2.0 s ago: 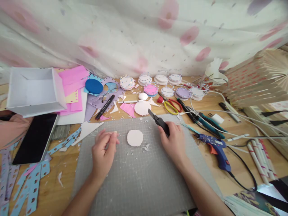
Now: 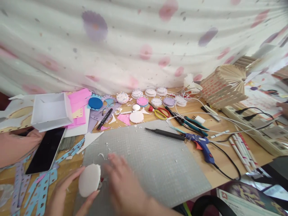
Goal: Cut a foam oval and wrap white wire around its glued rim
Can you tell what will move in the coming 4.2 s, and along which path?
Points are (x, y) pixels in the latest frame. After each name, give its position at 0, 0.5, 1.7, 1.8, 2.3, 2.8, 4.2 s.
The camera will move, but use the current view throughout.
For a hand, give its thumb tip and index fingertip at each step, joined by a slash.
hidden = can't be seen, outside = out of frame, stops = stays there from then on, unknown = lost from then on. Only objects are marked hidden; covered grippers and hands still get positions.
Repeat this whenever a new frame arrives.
white foam oval: (90, 180) (131, 153) (126, 150) (127, 152) (128, 151) (128, 152) (127, 149)
black utility knife: (167, 134) (156, 133) (142, 151) (142, 152) (141, 152) (141, 154) (136, 149)
left hand: (93, 187)/(81, 171) (131, 160)/(133, 142) (132, 157)/(129, 148) (133, 157)/(129, 148) (132, 156)/(131, 147) (130, 157)/(130, 150) (133, 156)/(134, 153)
right hand: (109, 191)/(105, 167) (155, 135)/(154, 132) (141, 145)/(142, 151) (140, 146)/(142, 152) (141, 146)/(142, 151) (141, 147)/(141, 153) (132, 159)/(131, 145)

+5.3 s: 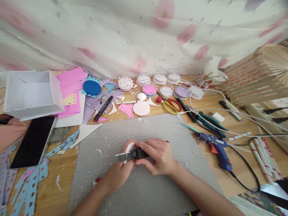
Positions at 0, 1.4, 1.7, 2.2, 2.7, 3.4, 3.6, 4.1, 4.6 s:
white foam oval: (129, 150) (132, 146) (132, 149) (118, 158) (130, 151) stops
black utility knife: (142, 153) (154, 131) (153, 132) (151, 145) (144, 159) (144, 156) stops
left hand: (138, 156)/(134, 162) (129, 147)/(131, 140) (128, 148)/(129, 141) (125, 143)/(125, 153) (130, 134)/(132, 150) (129, 133)/(132, 149) (129, 133)/(132, 149) (128, 133)/(130, 148) (129, 133)/(130, 150)
right hand: (136, 165)/(135, 147) (149, 133)/(151, 129) (149, 133)/(151, 130) (148, 148)/(149, 142) (139, 173)/(139, 155) (139, 171)/(139, 154) stops

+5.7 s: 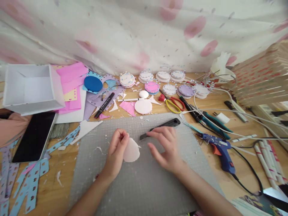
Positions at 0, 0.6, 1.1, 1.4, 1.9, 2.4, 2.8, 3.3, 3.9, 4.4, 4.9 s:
white foam oval: (130, 150) (137, 148) (137, 150) (137, 153) (137, 152) (124, 143) (130, 146) stops
black utility knife: (161, 128) (161, 128) (161, 128) (161, 128) (161, 128) (164, 131) (157, 142) (154, 146) (155, 146) stops
left hand: (127, 134)/(127, 140) (140, 148)/(137, 142) (139, 152)/(135, 156) (143, 155)/(143, 156) (143, 165)/(144, 142) (135, 145)/(128, 133) (136, 151)/(132, 136) (138, 154)/(135, 139) (135, 153)/(134, 137) stops
right hand: (148, 143)/(147, 135) (147, 151)/(153, 158) (152, 148)/(149, 140) (147, 154)/(145, 153) (154, 143)/(145, 140) (159, 132)/(157, 131) (149, 151)/(151, 143) (144, 155)/(147, 148) (143, 155)/(147, 149) (143, 153)/(148, 148) (143, 152)/(147, 147)

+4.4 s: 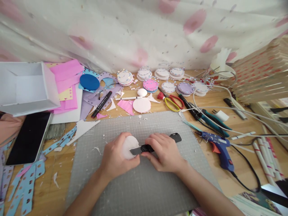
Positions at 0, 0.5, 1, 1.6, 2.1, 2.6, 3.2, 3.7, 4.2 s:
white foam oval: (130, 147) (129, 146) (130, 146) (130, 148) (136, 156) (128, 145) (141, 151) (142, 153) (146, 156)
black utility knife: (155, 145) (155, 144) (156, 144) (163, 131) stops
left hand: (134, 152)/(132, 137) (133, 151)/(130, 136) (135, 150)/(131, 136) (135, 151)/(131, 137) (136, 160)/(139, 146) (128, 145)/(140, 140) (135, 148)/(140, 145) (137, 145)/(139, 142) (136, 147)/(128, 162)
right hand: (141, 154)/(146, 147) (141, 152)/(146, 147) (141, 149)/(146, 144) (151, 131)/(153, 128) (149, 146)/(151, 151) (158, 132)/(155, 125) (147, 152)/(150, 156) (144, 153)/(145, 158) (149, 151)/(147, 159)

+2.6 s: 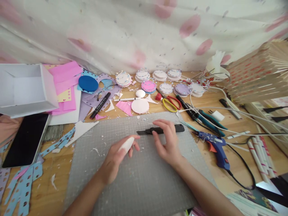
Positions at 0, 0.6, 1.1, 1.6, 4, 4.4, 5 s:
white foam oval: (126, 146) (139, 152) (140, 153) (144, 156) (138, 142) stops
left hand: (127, 146)/(139, 140) (134, 148)/(138, 145) (135, 145)/(137, 142) (134, 147)/(126, 162) unknown
right hand: (156, 133)/(153, 125) (145, 151)/(148, 155) (142, 153)/(143, 158) (147, 150)/(145, 158) (144, 144)/(152, 144) (144, 198)/(134, 186) (136, 171)/(143, 175)

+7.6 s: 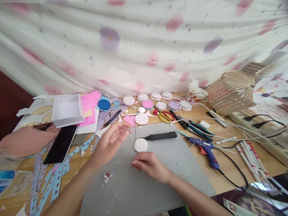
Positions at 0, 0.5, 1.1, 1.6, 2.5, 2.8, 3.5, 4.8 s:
thin white wire: (135, 143) (134, 148) (133, 149) (133, 151) (134, 154) (135, 160) (154, 152) (154, 150)
left hand: (127, 132)/(129, 128) (128, 148)/(129, 141) (132, 143)/(132, 141) (131, 137)/(131, 137) (135, 153)/(135, 156) (135, 156)/(136, 161) (78, 134)/(61, 134) (78, 133)/(60, 131)
right hand: (132, 163)/(134, 170) (133, 168)/(135, 176) (135, 173)/(135, 181) (136, 176)/(136, 183) (137, 168)/(140, 175) (143, 167)/(146, 176) (157, 160)/(159, 169) (158, 161)/(160, 169)

